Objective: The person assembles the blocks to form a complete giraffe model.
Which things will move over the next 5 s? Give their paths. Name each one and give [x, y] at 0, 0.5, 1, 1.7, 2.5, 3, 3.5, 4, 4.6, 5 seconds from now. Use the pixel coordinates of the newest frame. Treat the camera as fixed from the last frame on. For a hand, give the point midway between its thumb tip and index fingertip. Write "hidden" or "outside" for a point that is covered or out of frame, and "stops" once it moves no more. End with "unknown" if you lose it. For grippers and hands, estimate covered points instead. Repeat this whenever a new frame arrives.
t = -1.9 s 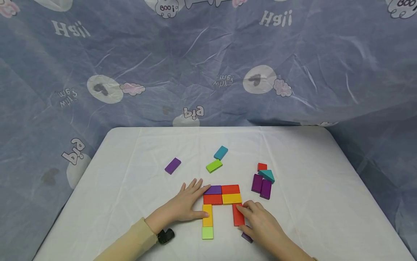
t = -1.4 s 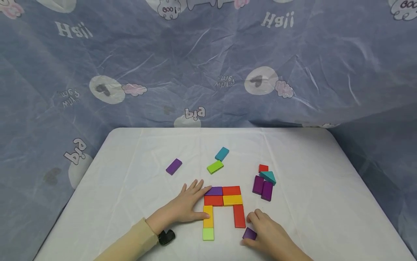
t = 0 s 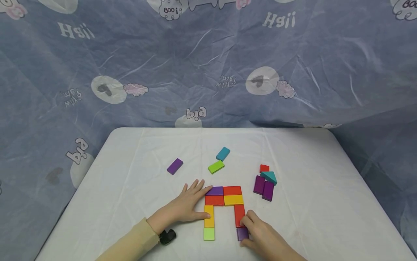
dark purple rectangular block: [259, 185] [259, 185] [259, 185] [259, 185] [259, 185] [259, 185] [259, 185] [258, 185] [249, 187] [247, 188]
right hand: [245, 240] [245, 229] [242, 198] [241, 197] [242, 207] [247, 196] [262, 186] [263, 186] [252, 189] [251, 191]

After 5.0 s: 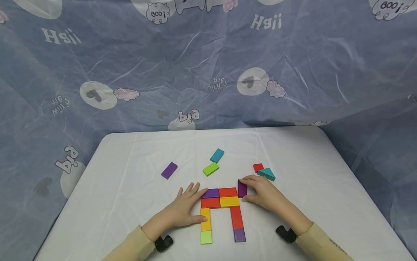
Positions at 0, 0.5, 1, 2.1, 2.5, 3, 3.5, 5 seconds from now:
dark purple rectangular block: [262, 189] [262, 189] [262, 189] [262, 189] [262, 191] [257, 185] [250, 172] [241, 172]
right hand: [246, 191] [246, 190] [246, 191] [248, 187] [260, 192] [260, 186] [254, 172] [244, 173]

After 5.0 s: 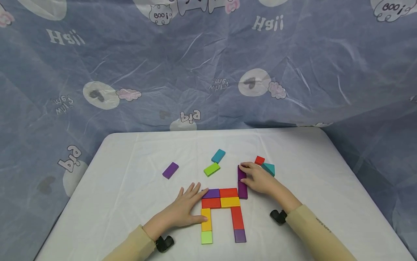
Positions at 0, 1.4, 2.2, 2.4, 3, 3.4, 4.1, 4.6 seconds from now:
right hand: [245, 173] [247, 182] [247, 182] [247, 182] [247, 173] [238, 159] [222, 154] [224, 156]

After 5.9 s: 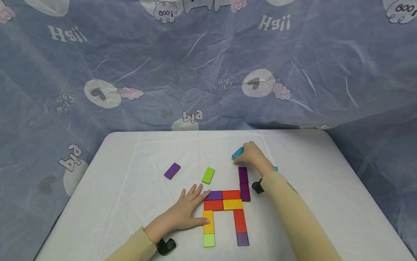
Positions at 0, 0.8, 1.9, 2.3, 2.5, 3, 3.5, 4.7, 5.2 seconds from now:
lime green rectangular block: [208, 175] [208, 175] [208, 175] [208, 175] [208, 175] [208, 175] [208, 175] [218, 174] [237, 148]

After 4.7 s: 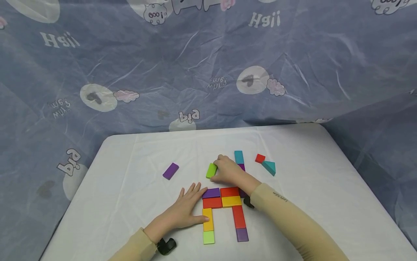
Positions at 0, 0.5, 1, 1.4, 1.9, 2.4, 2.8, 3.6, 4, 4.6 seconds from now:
lime green rectangular block: [212, 171] [231, 145] [243, 144] [241, 144] [238, 144] stops
red square block: hidden hidden hidden hidden hidden hidden hidden [259, 159] [259, 159] [252, 149]
right hand: [217, 172] [237, 146] [249, 145] [248, 145] [244, 146] [244, 147] [243, 147] [266, 156] [264, 163] [254, 156]

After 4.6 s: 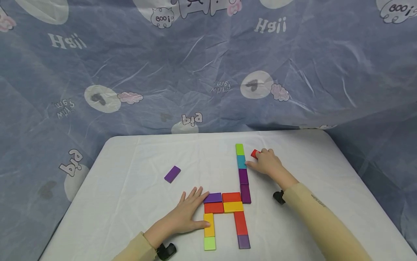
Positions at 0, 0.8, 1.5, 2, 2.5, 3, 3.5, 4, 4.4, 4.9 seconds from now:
red square block: [255, 154] [250, 145] [247, 142] [246, 141] [242, 141] [241, 140] stops
right hand: [257, 161] [252, 152] [248, 149] [243, 148] [243, 149] [246, 146] [245, 146] [245, 146] [245, 146] [264, 159]

